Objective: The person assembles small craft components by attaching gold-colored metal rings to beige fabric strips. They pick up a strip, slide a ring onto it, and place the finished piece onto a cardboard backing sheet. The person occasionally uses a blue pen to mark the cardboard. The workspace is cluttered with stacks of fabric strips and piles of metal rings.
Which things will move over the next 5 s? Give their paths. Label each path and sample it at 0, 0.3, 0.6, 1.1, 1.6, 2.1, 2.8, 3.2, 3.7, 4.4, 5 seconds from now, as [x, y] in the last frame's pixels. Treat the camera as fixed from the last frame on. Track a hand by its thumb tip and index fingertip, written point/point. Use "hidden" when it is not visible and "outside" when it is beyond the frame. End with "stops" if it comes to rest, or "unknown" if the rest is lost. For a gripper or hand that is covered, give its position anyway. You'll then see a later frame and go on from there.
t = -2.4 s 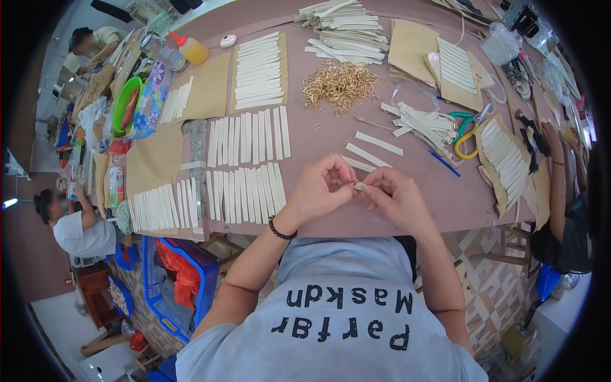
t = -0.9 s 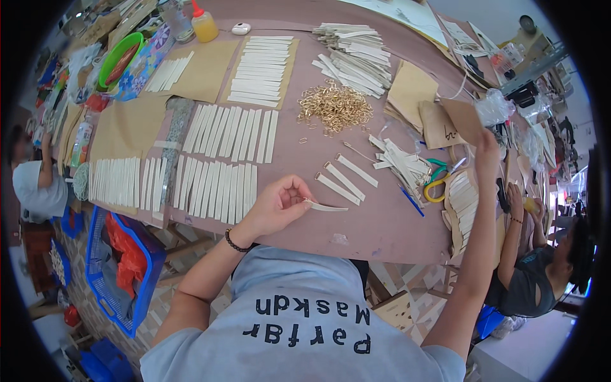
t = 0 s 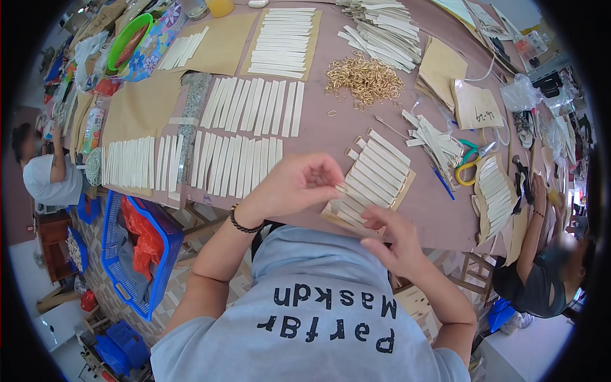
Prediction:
brown backing sheet with rows of strips: [370, 186] [366, 201] [366, 201] [342, 169] stops
beige fabric strip with gold ring: [355, 198] [375, 204] [377, 207] [356, 213] [326, 206] [329, 205] stops
beige fabric strip with gold ring: [352, 154] [352, 154] [352, 154] [352, 154] [352, 154] [352, 154] [352, 154] [390, 173] [360, 213] [321, 212] [323, 212]
left hand: [337, 195]/[339, 182] [372, 196]/[368, 187] [362, 173]/[351, 165] [326, 149]/[323, 133] [298, 225]/[300, 216] [310, 233]/[312, 217] [318, 236]/[321, 206] [327, 232]/[327, 205] [351, 232]/[355, 222] [300, 240]/[302, 228] [309, 238]/[310, 221]
right hand: [359, 245]/[367, 210] [371, 218]/[382, 188] [395, 214]/[399, 206] [374, 222]/[374, 217] [347, 211]/[348, 210] [346, 209]/[347, 209] [388, 184]/[392, 177] [406, 195]/[410, 188] [359, 237]/[361, 217] [341, 218]/[340, 216] [337, 214]/[337, 213]

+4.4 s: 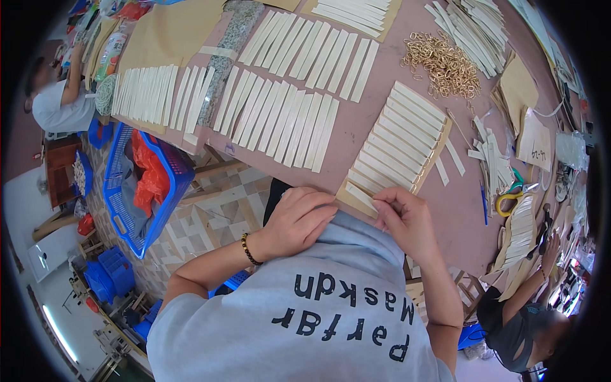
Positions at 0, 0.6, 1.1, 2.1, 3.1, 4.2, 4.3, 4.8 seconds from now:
beige fabric strip with gold ring: [442, 171] [442, 171] [442, 171] [439, 166] [418, 195] [355, 202] [355, 202] [364, 207]
left hand: [326, 217]/[334, 207] [336, 217]/[344, 200] [331, 218]/[345, 197] [362, 236]/[386, 202] [380, 233]/[391, 205] [323, 222]/[330, 211] [325, 223]/[334, 210] [326, 225]/[339, 204]
right hand: [377, 205]/[376, 202] [374, 200]/[374, 199] [395, 214]/[399, 211] [441, 174]/[448, 174] [412, 212]/[418, 200] [374, 212]/[372, 215] [373, 213]/[372, 214] [387, 220]/[392, 220]

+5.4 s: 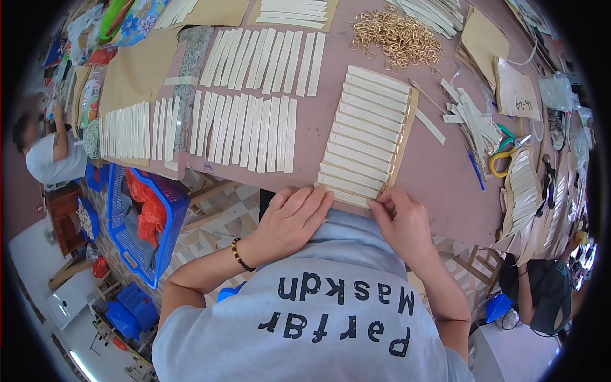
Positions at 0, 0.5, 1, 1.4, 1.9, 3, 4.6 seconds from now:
blue pen: [475, 169] [475, 169] [475, 169] [475, 169] [475, 169] [475, 169] [448, 182]
left hand: [319, 222]/[329, 196] [332, 223]/[346, 200] [345, 218]/[354, 194] [365, 204]/[369, 173] [368, 196]/[369, 171] [388, 149]/[381, 131] [376, 124]/[377, 89]
right hand: [375, 206]/[383, 203] [378, 218]/[377, 206] [390, 204]/[392, 197] [389, 203]/[392, 196] [388, 203]/[390, 195] [388, 205]/[389, 195] [431, 192]/[431, 176]

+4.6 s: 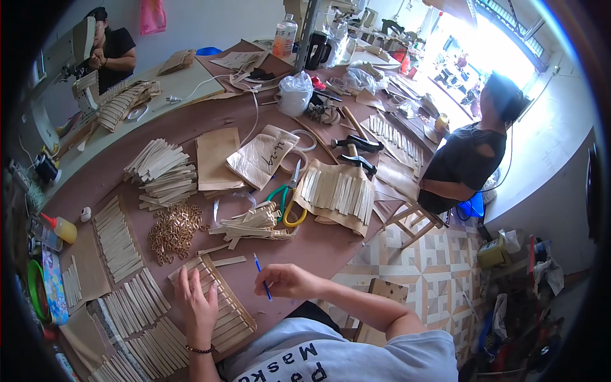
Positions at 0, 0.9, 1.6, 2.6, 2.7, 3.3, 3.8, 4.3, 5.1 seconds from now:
brown backing sheet with rows of strips: [214, 304] [214, 304] [214, 304] [214, 304] [214, 304] [214, 301] [314, 231] [325, 209] [332, 149]
blue pen: [263, 277] [234, 284] [228, 284] [229, 270] [222, 270] [221, 277] [347, 210] [353, 191] [366, 135]
left hand: [212, 287]/[192, 271] [241, 301]/[213, 282] [247, 308]/[218, 287] [245, 309]/[215, 290] [240, 311]/[211, 291] [223, 323]/[201, 308] [224, 277]/[199, 258] [233, 271]/[207, 252] [223, 274]/[198, 252]
right hand: [265, 290]/[255, 284] [244, 276]/[242, 280] [239, 276]/[240, 280] [236, 264]/[232, 266] [226, 268]/[224, 266] [222, 289]/[219, 277] [335, 221]/[341, 200] [344, 199]/[350, 176] [352, 143]/[359, 125]

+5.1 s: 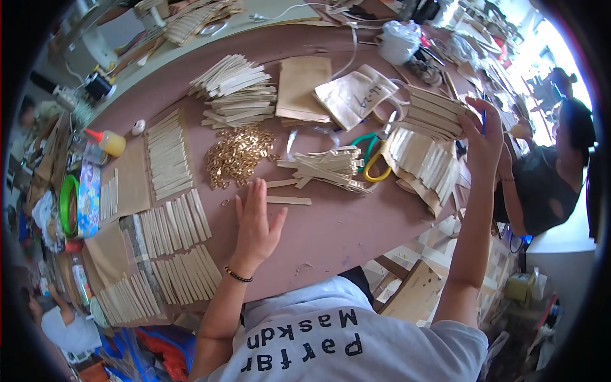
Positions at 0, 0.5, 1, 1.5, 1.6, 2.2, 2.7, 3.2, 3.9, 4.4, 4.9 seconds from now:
brown backing sheet with rows of strips: [434, 115] [417, 220] [387, 209] [381, 208] stops
blue pen: [484, 117] [464, 187] [416, 166] [337, 106] [339, 105] [333, 92] [322, 94] [359, 77] [470, 60] [453, 4] outside
tan sheet with handwritten numbers: [356, 95] [356, 95] [356, 95] [356, 95] [356, 95] [356, 95] [356, 95] [345, 97] [386, 91] [386, 91] [359, 109]
plain brown backing sheet: [303, 88] [303, 88] [303, 88] [303, 88] [303, 88] [308, 76] [306, 77] [311, 73] [428, 62] [419, 12] [393, 6]
folded brown backing sheets: hidden hidden hidden hidden hidden hidden hidden hidden hidden [413, 102] [393, 103]
left hand: [283, 212]/[262, 182] [315, 250]/[314, 220] [352, 222]/[352, 188] [298, 112]/[298, 112] [299, 113]/[299, 114] [299, 80]/[298, 83] [297, 88]/[299, 88] [293, 41]/[294, 41] outside [379, 37]/[364, 31] [332, 111]/[315, 78]
right hand: [462, 117]/[473, 101] [443, 213]/[456, 183] [402, 179]/[404, 164] [338, 121]/[335, 102] [342, 121]/[338, 101] [322, 111]/[330, 86] [324, 110]/[316, 90] [354, 80]/[352, 75] [460, 46]/[459, 41] outside outside

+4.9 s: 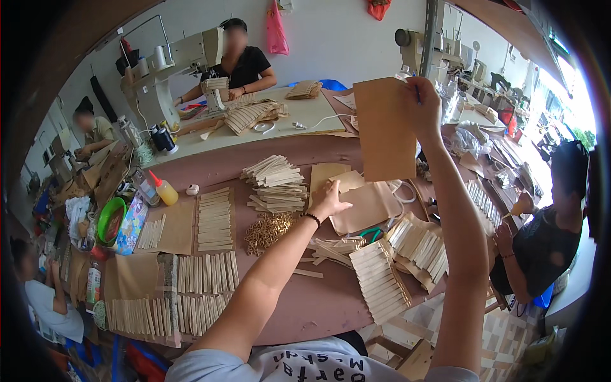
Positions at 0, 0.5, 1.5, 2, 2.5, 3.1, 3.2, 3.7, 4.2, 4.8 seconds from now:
blue pen: [417, 94] [412, 131] [389, 218] [364, 229] [365, 228] [382, 169] [400, 159] [435, 180] [376, 216] [303, 227]
tan sheet with handwritten numbers: [367, 207] [367, 202] [362, 191] [322, 227] [260, 233] [187, 292] [208, 276] [324, 174] [320, 177] [320, 177]
plain brown backing sheet: [387, 129] [360, 170] stops
folded brown backing sheets: [394, 202] [386, 203] [371, 212] [341, 240] [322, 236] [330, 189] [346, 169] [391, 183] [341, 215] [272, 270]
left hand: [350, 209]/[339, 182] [345, 196]/[341, 190] [372, 221]/[368, 216] [312, 219]/[312, 220] [209, 230]/[211, 230] [148, 267]/[156, 262] [163, 254]/[170, 246] [338, 161]/[331, 147] [328, 246]/[321, 242] [273, 317]/[265, 323]
right hand: [404, 88]/[407, 81] [388, 136]/[391, 137] [381, 215]/[386, 196] [354, 236]/[362, 214] [341, 242]/[352, 219] [359, 186]/[365, 165] [373, 173]/[379, 153] [410, 184]/[421, 169] [356, 211]/[369, 198] [278, 235]/[296, 219]

